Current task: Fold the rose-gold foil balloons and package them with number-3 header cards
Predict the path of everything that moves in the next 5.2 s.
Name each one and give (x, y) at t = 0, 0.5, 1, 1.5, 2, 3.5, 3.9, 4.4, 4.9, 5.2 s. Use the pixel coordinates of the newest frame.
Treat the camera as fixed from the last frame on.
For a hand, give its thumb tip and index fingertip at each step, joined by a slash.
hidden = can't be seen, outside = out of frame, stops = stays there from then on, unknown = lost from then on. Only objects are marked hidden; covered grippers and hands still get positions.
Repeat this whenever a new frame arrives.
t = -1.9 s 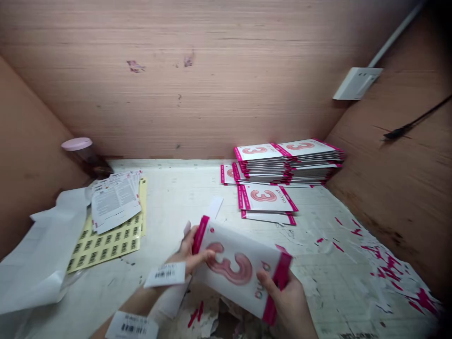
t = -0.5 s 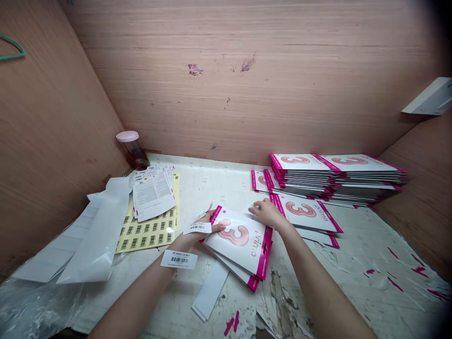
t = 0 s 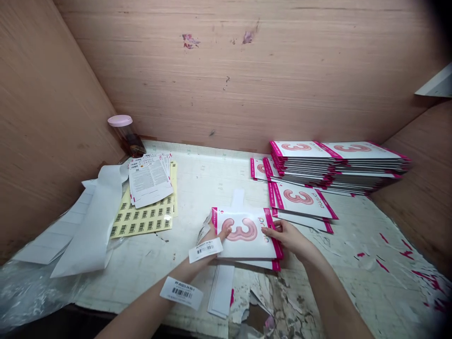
stack of pink and white number-3 balloon packs: (245, 236) (241, 237) (234, 237) stops
white paper band strip: hidden hidden hidden (227, 270) (233, 204) (229, 228) (230, 226) (230, 225) (231, 212) (231, 206)
left hand: (230, 224)/(216, 211) (217, 239)/(209, 222) (215, 238)/(205, 220) (220, 269)/(230, 239) (220, 268)/(231, 239) (225, 268)/(225, 242) stops
right hand: (259, 228)/(267, 229) (264, 250)/(263, 232) (254, 237)/(254, 233) (249, 220)/(257, 220) (233, 189)/(236, 189) (230, 237)/(232, 237) (230, 235)/(232, 236) (233, 232)/(233, 234) (244, 213)/(242, 208) (242, 211)/(246, 197)

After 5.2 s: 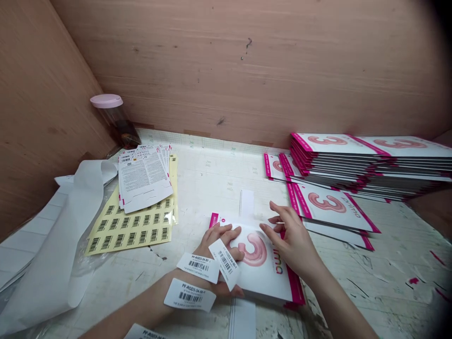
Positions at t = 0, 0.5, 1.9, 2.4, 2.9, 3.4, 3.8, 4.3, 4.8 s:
white paper band strip: (246, 213) (247, 207) (247, 205) (247, 206) (248, 205) (248, 200) (249, 237) stops
white barcode sticker: (225, 263) (227, 259) hidden (227, 259) (227, 259) (225, 258) (226, 256) (223, 251) (229, 257)
right hand: (263, 221)/(267, 201) (244, 201)/(245, 190) (248, 211)/(247, 209) (248, 213)/(245, 204) (248, 204)/(247, 194) (249, 202)/(247, 195) (255, 263)/(243, 256) outside outside

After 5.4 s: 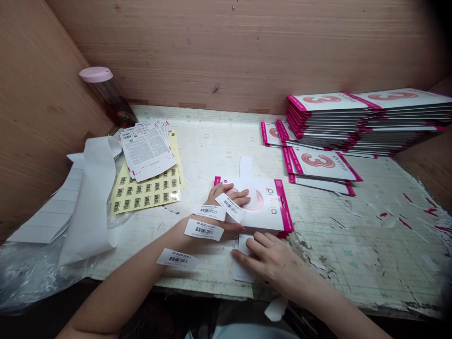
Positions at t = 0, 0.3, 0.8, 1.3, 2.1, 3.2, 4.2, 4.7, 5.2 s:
stack of pink and white number-3 balloon packs: (253, 205) (253, 205) (252, 205) (252, 204) (249, 204) (250, 214) (251, 215) (248, 216) (252, 218)
white paper band strip: (247, 189) (247, 189) (246, 194) (247, 204) (249, 205) (250, 211) (250, 215) (248, 215) (247, 220)
white barcode sticker: (230, 207) (230, 207) (232, 207) (232, 207) (228, 204) (231, 219) (229, 205) (228, 196) (234, 200)
left hand: (244, 232)/(250, 200) (243, 234)/(249, 201) (244, 230)/(251, 200) (242, 231)/(249, 202) (247, 238)/(253, 190) (239, 238)/(255, 208) (246, 223)/(244, 182) (248, 215)/(244, 181) (249, 208)/(246, 206)
right hand: (250, 258)/(234, 251) (248, 256)/(239, 252) (253, 258)/(243, 246) (261, 228)/(256, 233) (256, 203)/(253, 210) (258, 273)/(253, 230) (253, 211)/(254, 218) (258, 200)/(255, 200) (221, 186)/(225, 188)

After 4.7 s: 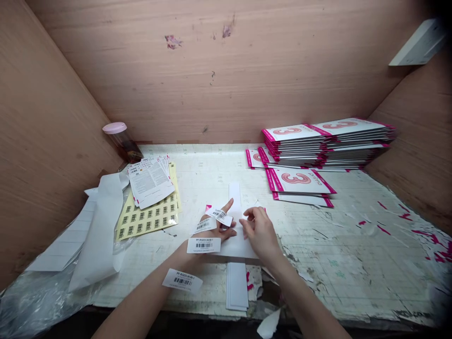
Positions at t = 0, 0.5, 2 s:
white barcode sticker: (219, 216) (219, 218) (237, 223)
left hand: (236, 232)/(232, 202) (237, 226)/(235, 223) (234, 232)/(237, 209)
right hand: (244, 218)/(241, 217) (208, 206)/(212, 208) (240, 213)/(241, 209)

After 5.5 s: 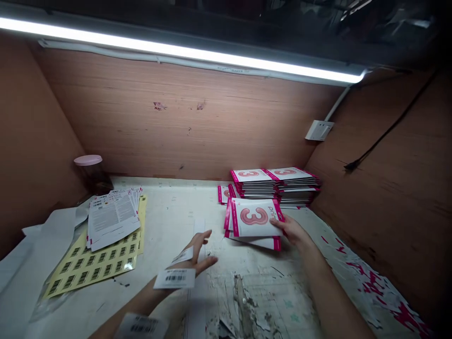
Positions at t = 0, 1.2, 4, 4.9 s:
second stack of pink and white number-3 balloon packs: (254, 220) (259, 250) (194, 272) (200, 270)
second white paper band strip: (197, 282) (197, 282) (197, 282) (201, 233)
left hand: (214, 258)/(211, 232) (235, 257)/(231, 241) unknown
right hand: (269, 219)/(271, 217) (255, 181)/(255, 174) (219, 266)/(223, 260) (198, 222)/(200, 217)

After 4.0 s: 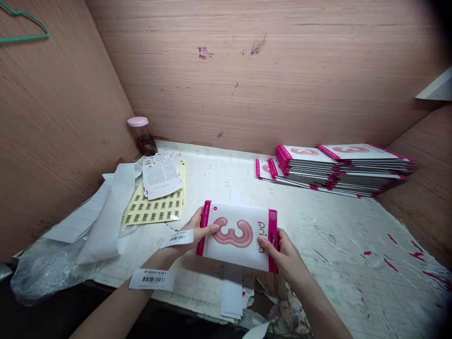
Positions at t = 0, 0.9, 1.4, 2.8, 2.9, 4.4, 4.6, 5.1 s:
second white paper band strip: (233, 278) (236, 202) (234, 204) (236, 224) stops
right hand: (260, 236)/(262, 231) (234, 192)/(236, 188) (238, 199)/(238, 202) (238, 300)/(239, 302) (238, 296)/(241, 302) (249, 286)/(238, 277) (245, 283)/(240, 289) (235, 292)/(230, 287)

